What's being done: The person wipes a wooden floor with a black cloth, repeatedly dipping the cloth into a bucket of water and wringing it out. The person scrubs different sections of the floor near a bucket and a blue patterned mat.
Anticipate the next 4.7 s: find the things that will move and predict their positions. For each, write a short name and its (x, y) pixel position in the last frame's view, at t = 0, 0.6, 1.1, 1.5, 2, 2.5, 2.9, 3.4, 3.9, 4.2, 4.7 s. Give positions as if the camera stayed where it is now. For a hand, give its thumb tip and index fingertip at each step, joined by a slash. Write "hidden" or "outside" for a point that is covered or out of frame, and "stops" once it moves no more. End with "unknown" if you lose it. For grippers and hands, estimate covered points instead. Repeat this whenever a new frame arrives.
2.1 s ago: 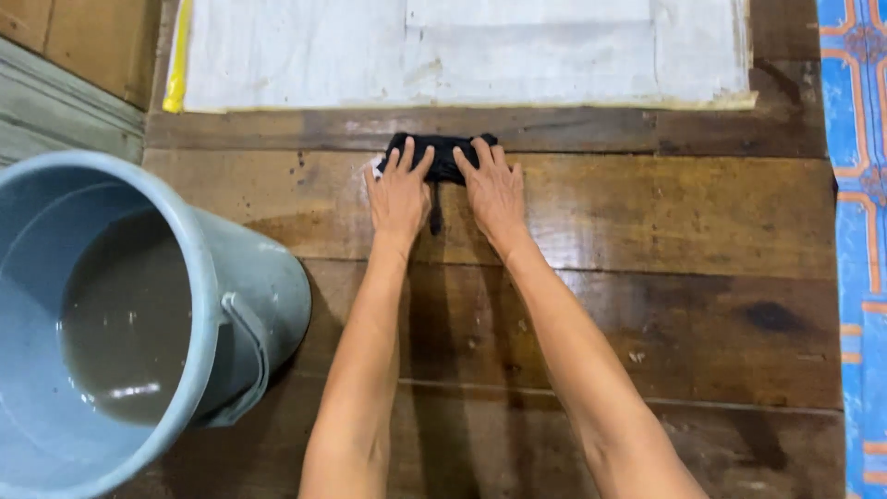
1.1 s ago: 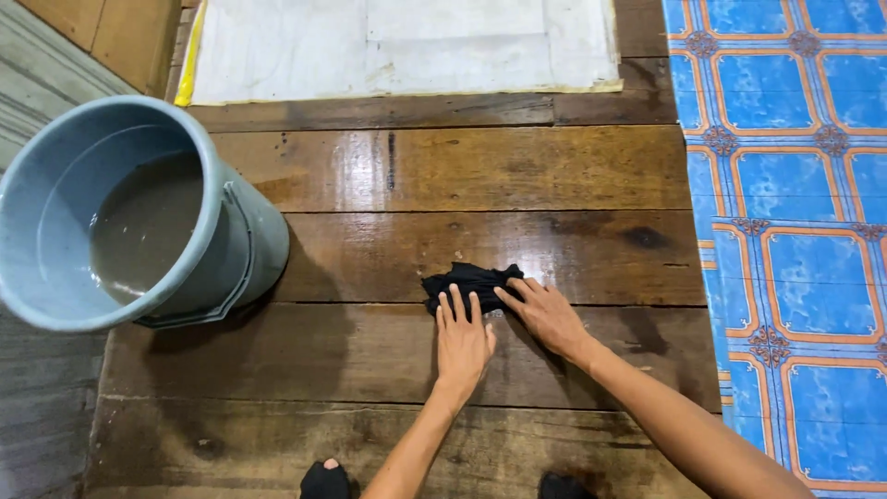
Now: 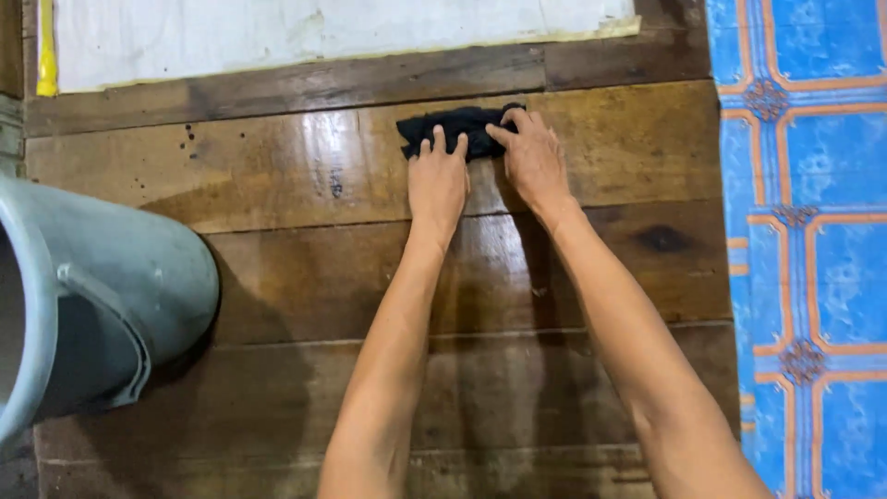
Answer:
black cloth: (460, 130) (536, 311) (550, 216) (561, 98) (579, 183) (622, 306) (636, 217) (657, 99) (656, 187) (659, 281) (517, 315)
left hand: (459, 166)/(462, 136) (554, 371)/(538, 329) (558, 268)/(547, 216) (558, 151)/(555, 97) (562, 240)/(580, 199) (623, 371)/(624, 326) (632, 263)/(632, 215) (629, 147)/(652, 100) (630, 226)/(656, 202) (634, 322)/(656, 303) (512, 355)/(512, 332)
right hand: (511, 145)/(489, 134) (590, 340)/(568, 321) (594, 234)/(573, 216) (602, 108)/(583, 94) (626, 207)/(608, 199) (669, 333)/(646, 319) (675, 234)/(659, 215) (702, 111)/(679, 99) (709, 209)/(681, 199) (708, 314)/(686, 295) (560, 340)/(542, 321)

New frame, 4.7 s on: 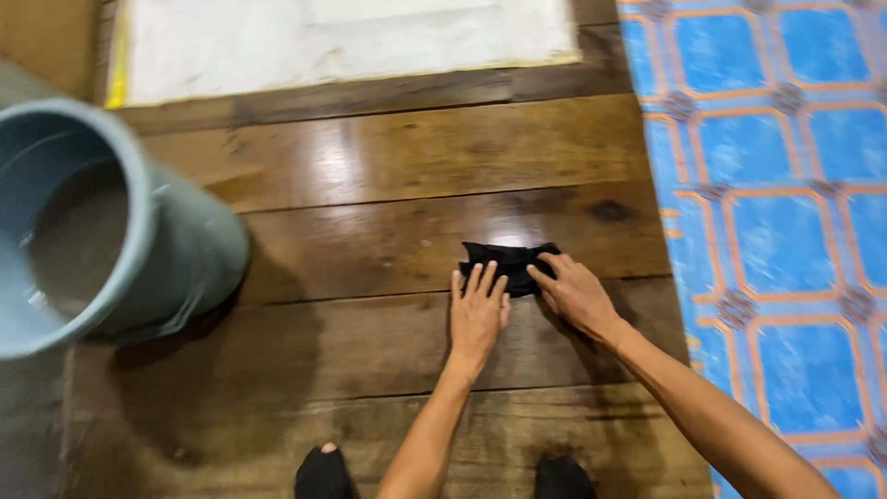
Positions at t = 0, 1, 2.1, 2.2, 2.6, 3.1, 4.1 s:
black cloth: (509, 265) (267, 201) (169, 253) (124, 247) (24, 225) (27, 229) (51, 224)
left hand: (505, 297)/(505, 278) (234, 196)/(238, 180) (135, 268)/(145, 249) (94, 260)/(113, 252) (7, 246)/outside (15, 232)/(34, 251) (39, 239)/(48, 223)
right hand: (545, 286)/(529, 270) (299, 183)/(297, 162) (170, 234)/(185, 234) (87, 215)/(132, 213) (56, 226)/(31, 205) (45, 248)/(71, 237) (49, 237)/(80, 230)

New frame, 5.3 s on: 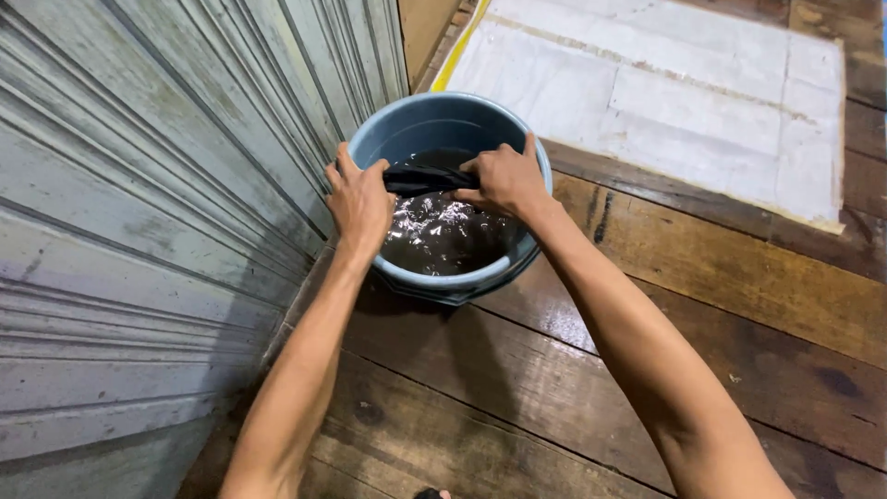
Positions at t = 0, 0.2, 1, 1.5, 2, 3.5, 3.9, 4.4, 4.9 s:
black cloth: (427, 180) (419, 191) (496, 202) (738, 255) outside (620, 173) (610, 206) (563, 193) (557, 166)
blue-grey plastic bucket: (449, 197) (449, 197) (543, 222) (742, 280) (870, 334) (806, 387) stops
left hand: (387, 199)/(385, 174) (385, 200)/(381, 176) (464, 201)/(475, 174) (708, 238)/(724, 219) outside (613, 152)/(617, 142) (572, 215)/(583, 185) (539, 190)/(525, 173) (526, 172)/(530, 149)
right hand: (455, 192)/(465, 181) (440, 187)/(461, 150) (644, 202)/(643, 165) outside outside (632, 177)/(645, 165) (621, 232)/(628, 211) (589, 189)/(584, 187) (593, 162)/(583, 157)

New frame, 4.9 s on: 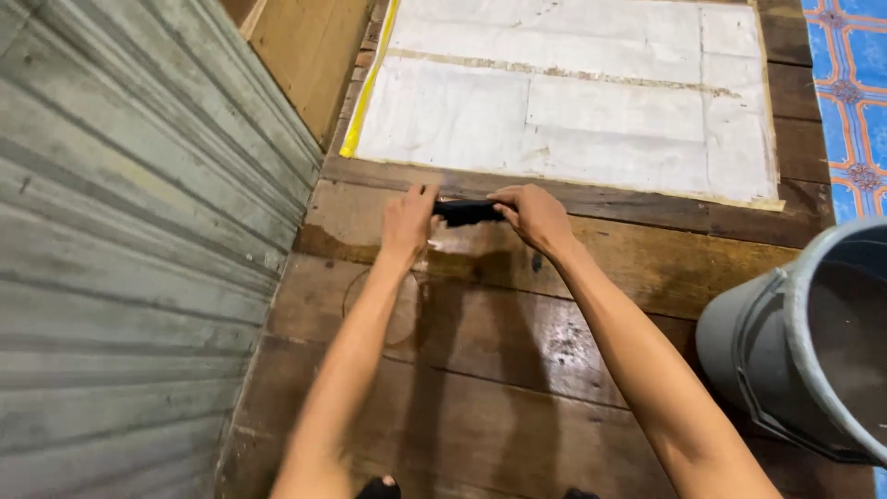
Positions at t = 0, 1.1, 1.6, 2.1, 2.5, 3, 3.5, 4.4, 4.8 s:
black cloth: (467, 212) (399, 167) (360, 179) (511, 225) (495, 247) (352, 199) (337, 226) (519, 277) (389, 274)
left hand: (441, 220)/(439, 197) (408, 188)/(396, 161) (364, 196)/(353, 182) (520, 264)/(508, 233) (494, 278)/(485, 256) (351, 219)/(340, 204) (335, 258)/(324, 232) (509, 328)/(510, 289) (384, 313)/(377, 277)
right hand: (496, 207)/(488, 199) (411, 197)/(409, 169) (376, 197)/(375, 185) (533, 234)/(532, 227) (516, 275)/(507, 251) (368, 224)/(359, 203) (356, 249)/(340, 233) (534, 311)/(528, 289) (403, 303)/(395, 281)

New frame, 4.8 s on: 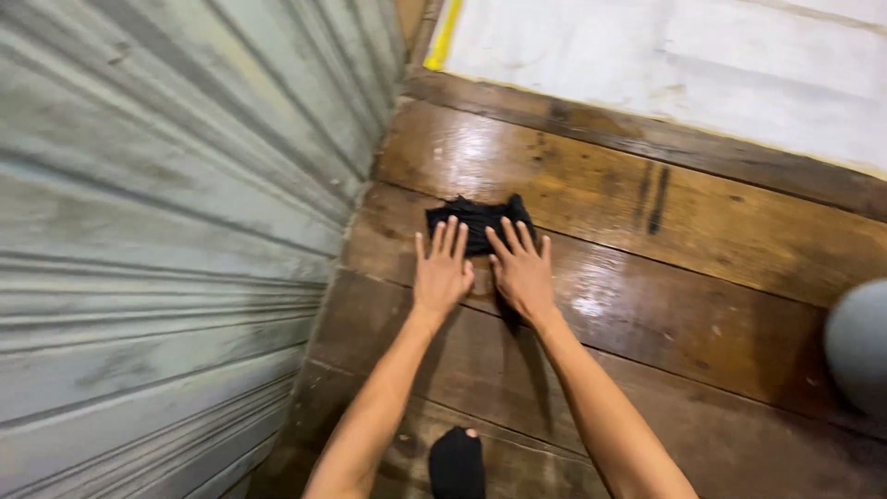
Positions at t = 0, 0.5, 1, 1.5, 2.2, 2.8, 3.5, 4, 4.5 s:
black cloth: (480, 223) (392, 227) (556, 283) (622, 320) (385, 263) (593, 315) (647, 229) (542, 139) (438, 130)
left hand: (468, 266)/(465, 225) (393, 275)/(380, 243) (556, 344)/(540, 295) (627, 375)/(608, 331) (383, 285)/(368, 259) (582, 343)/(588, 321) (644, 255)/(648, 220) (538, 162)/(538, 128) (441, 158)/(435, 127)
right hand: (493, 258)/(485, 232) (422, 247)/(400, 233) (590, 302)/(579, 295) (648, 340)/(641, 327) (399, 293)/(390, 274) (615, 353)/(610, 331) (657, 268)/(665, 236) (548, 174)/(553, 145) (458, 158)/(448, 138)

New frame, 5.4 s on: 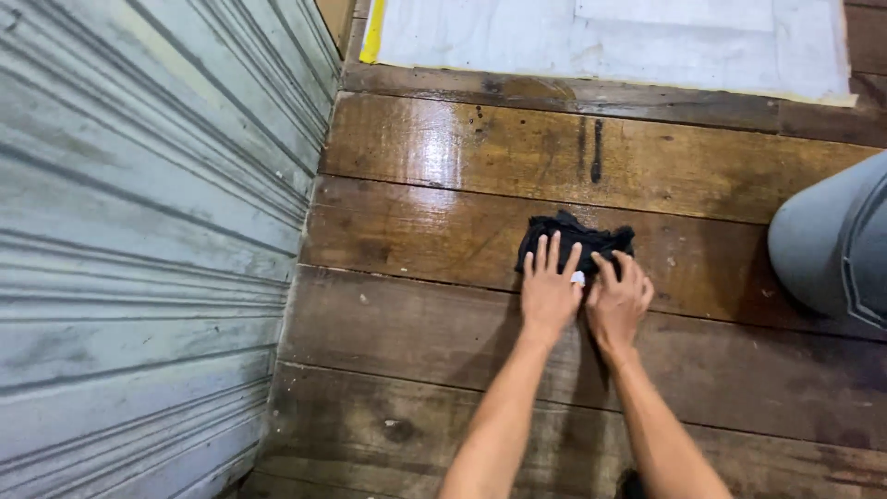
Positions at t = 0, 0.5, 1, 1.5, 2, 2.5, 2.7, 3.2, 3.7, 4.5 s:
black cloth: (575, 243) (418, 199) (361, 239) (593, 272) (653, 299) (655, 302) (700, 317) outside (789, 371) (838, 424)
left hand: (578, 285)/(578, 247) (420, 226)/(412, 197) (376, 276)/(357, 247) (598, 319)/(597, 276) (645, 344)/(655, 303) (657, 338)/(665, 305) (703, 360)/(714, 324) outside (744, 413)/(771, 370) outside/(840, 450)
right hand: (600, 283)/(593, 257) (433, 233)/(429, 207) (388, 256)/(382, 247) (632, 301)/(620, 279) (672, 352)/(671, 316) (692, 344)/(675, 314) (737, 352)/(721, 325) outside (801, 414)/(808, 378) (874, 445)/(861, 430)

